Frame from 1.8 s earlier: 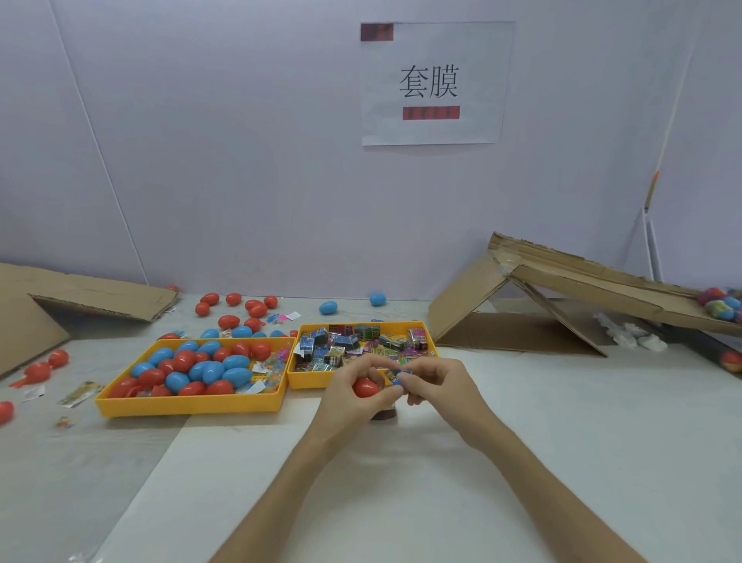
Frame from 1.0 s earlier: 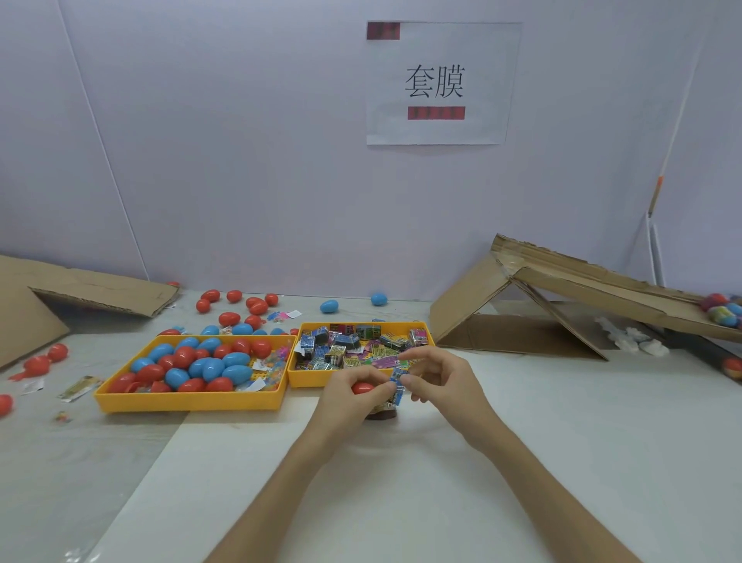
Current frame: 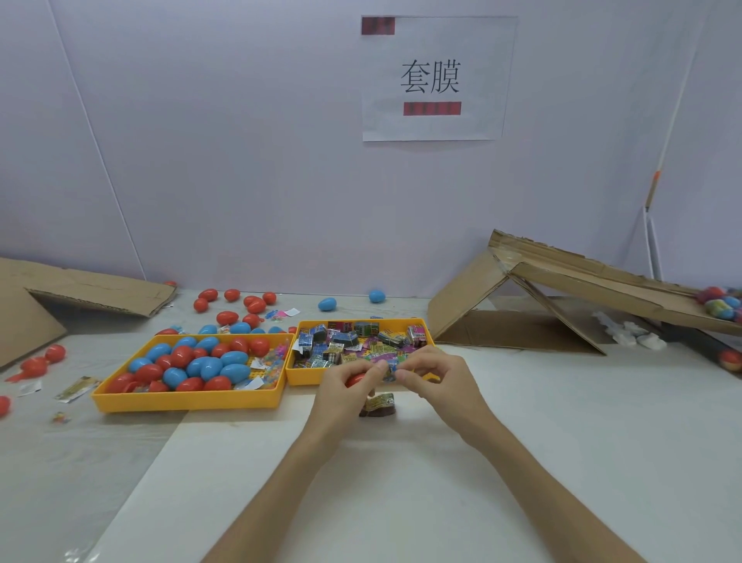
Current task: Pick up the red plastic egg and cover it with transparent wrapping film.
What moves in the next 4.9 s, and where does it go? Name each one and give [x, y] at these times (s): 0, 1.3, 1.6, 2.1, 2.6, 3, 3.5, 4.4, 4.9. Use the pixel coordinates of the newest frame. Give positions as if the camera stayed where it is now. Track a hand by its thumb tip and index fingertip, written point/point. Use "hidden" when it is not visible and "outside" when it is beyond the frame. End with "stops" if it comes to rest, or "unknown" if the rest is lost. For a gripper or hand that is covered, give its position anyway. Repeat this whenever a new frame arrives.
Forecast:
red plastic egg: [355, 380] [383, 377] [382, 383] [392, 380] [384, 373] [382, 373] [383, 374] [379, 370] [378, 379]
left hand: [386, 357]/[391, 382] [382, 360]/[391, 359] [381, 360]/[393, 367] [392, 370]/[395, 362] [376, 361]/[391, 360] [374, 361]/[385, 358] [374, 364]/[387, 359] [374, 359]/[385, 360] [382, 365]/[384, 367]
right hand: [393, 373]/[395, 373] [401, 365]/[400, 360] [396, 369]/[398, 364] [403, 362]/[402, 361] [402, 363]/[402, 359] [399, 368]/[399, 369] [402, 372]/[400, 374] stops

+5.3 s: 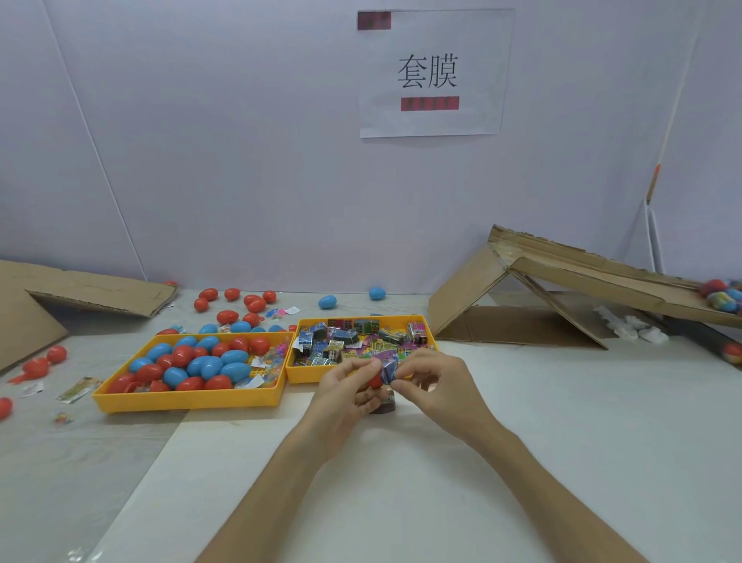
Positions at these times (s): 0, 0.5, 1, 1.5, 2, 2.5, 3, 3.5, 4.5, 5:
right hand: [392, 383]/[394, 382] [390, 378]/[395, 371] [401, 368]/[398, 370] [398, 372]/[397, 373] [395, 376]/[397, 377] [393, 377]/[391, 380] [394, 380]/[392, 380] [392, 378]/[395, 354] [385, 392]/[379, 359] [392, 386]/[392, 343]

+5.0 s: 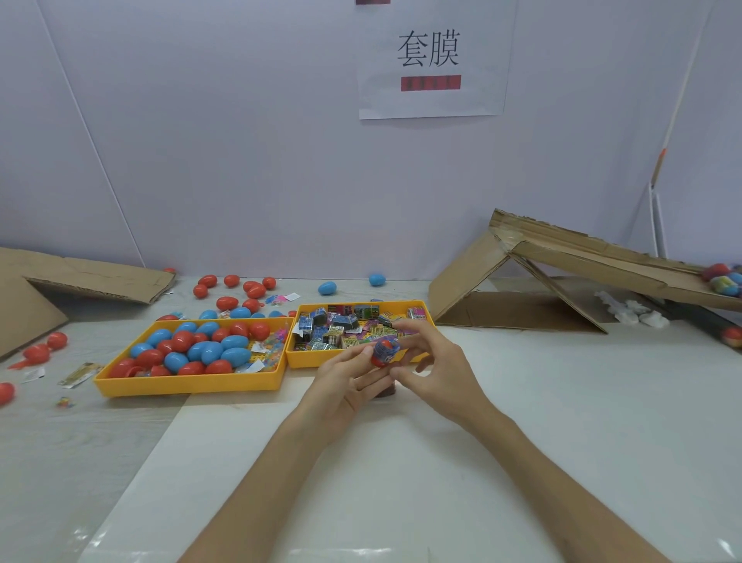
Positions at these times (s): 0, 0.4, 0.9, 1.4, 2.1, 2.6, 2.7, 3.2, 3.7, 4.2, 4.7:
right hand: [392, 370]/[391, 327] [398, 353]/[401, 351] [395, 354]/[400, 349] [398, 357]/[401, 356] [399, 352]/[398, 352] [399, 353]/[396, 353] [398, 355]/[395, 354] [400, 349]/[398, 353] [400, 350]/[394, 354] [399, 352]/[392, 351] [401, 352]/[399, 348]

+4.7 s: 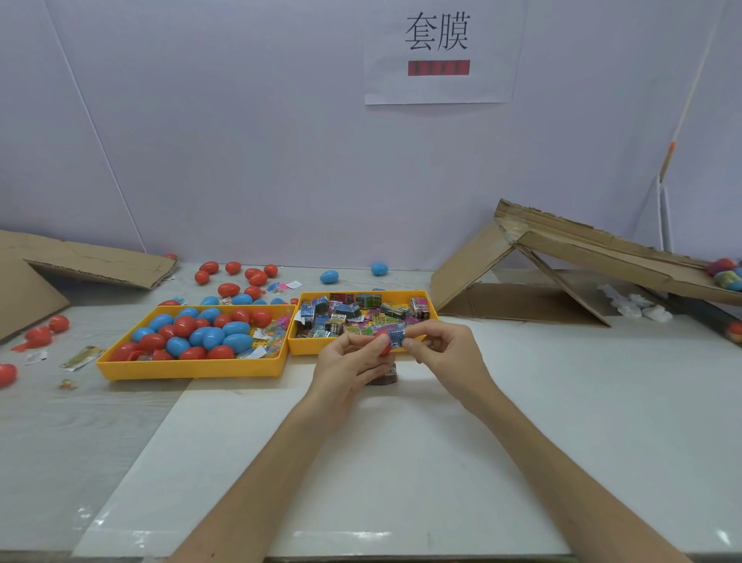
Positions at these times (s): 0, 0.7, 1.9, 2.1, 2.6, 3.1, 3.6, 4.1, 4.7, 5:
red plastic egg: [383, 342] [384, 342] [387, 342] [387, 342] [393, 343] [391, 336] [390, 332] [391, 330] stops
blue printed film sleeve: [395, 335] [398, 337] [400, 343] [399, 345] [397, 341] [391, 325] [384, 320] [384, 318] stops
left hand: [387, 336]/[380, 340] [387, 340]/[382, 340] [391, 346]/[391, 334] [390, 346]/[391, 332] [387, 343]/[390, 333] [382, 328]/[397, 332] [381, 326]/[408, 328] [384, 324]/[411, 328] stops
right hand: [404, 341]/[401, 336] [398, 346]/[407, 310] [392, 357]/[396, 331] [392, 359]/[394, 334] [391, 357]/[390, 330] [392, 342]/[400, 323] [397, 340]/[398, 314] [400, 339]/[400, 315] [400, 336]/[400, 306] [399, 333]/[398, 310]

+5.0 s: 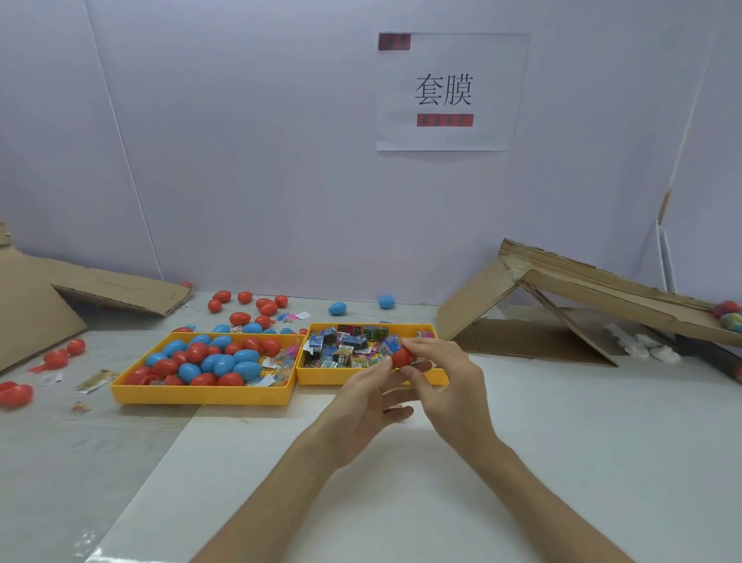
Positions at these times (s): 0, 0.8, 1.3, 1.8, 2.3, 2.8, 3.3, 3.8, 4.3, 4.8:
left hand: [395, 352]/[421, 360] [395, 349]/[407, 352] [398, 360]/[395, 346] [395, 363]/[395, 348] [397, 359]/[398, 346] [401, 361]/[398, 348] [392, 356]/[402, 350] [390, 357]/[401, 347] [397, 358]/[408, 346] [397, 361]/[398, 344]

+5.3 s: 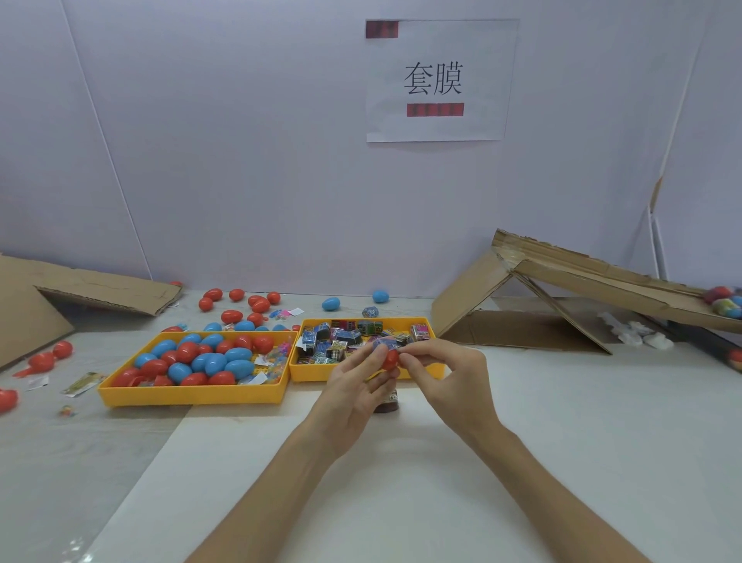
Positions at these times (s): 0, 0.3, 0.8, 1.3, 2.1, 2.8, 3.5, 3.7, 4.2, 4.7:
blue printed film sleeve: [386, 345] [387, 347] [388, 352] [392, 356] [398, 354] [391, 347] [386, 341] [386, 343] [390, 347] [390, 349]
left hand: [388, 347]/[398, 343] [392, 352]/[402, 347] [395, 355]/[397, 346] [400, 359]/[401, 351] [406, 365]/[401, 337] [399, 359]/[392, 331] [384, 348]/[393, 339] [388, 353]/[397, 343] [390, 355]/[393, 336] [379, 342]/[387, 348]
right hand: [405, 356]/[401, 350] [405, 357]/[402, 352] [407, 360]/[405, 362] [405, 367]/[410, 369] [411, 368]/[415, 370] [398, 366]/[396, 340] [404, 360]/[402, 335] [406, 362]/[403, 340] [394, 368]/[396, 326] [400, 352]/[404, 339]

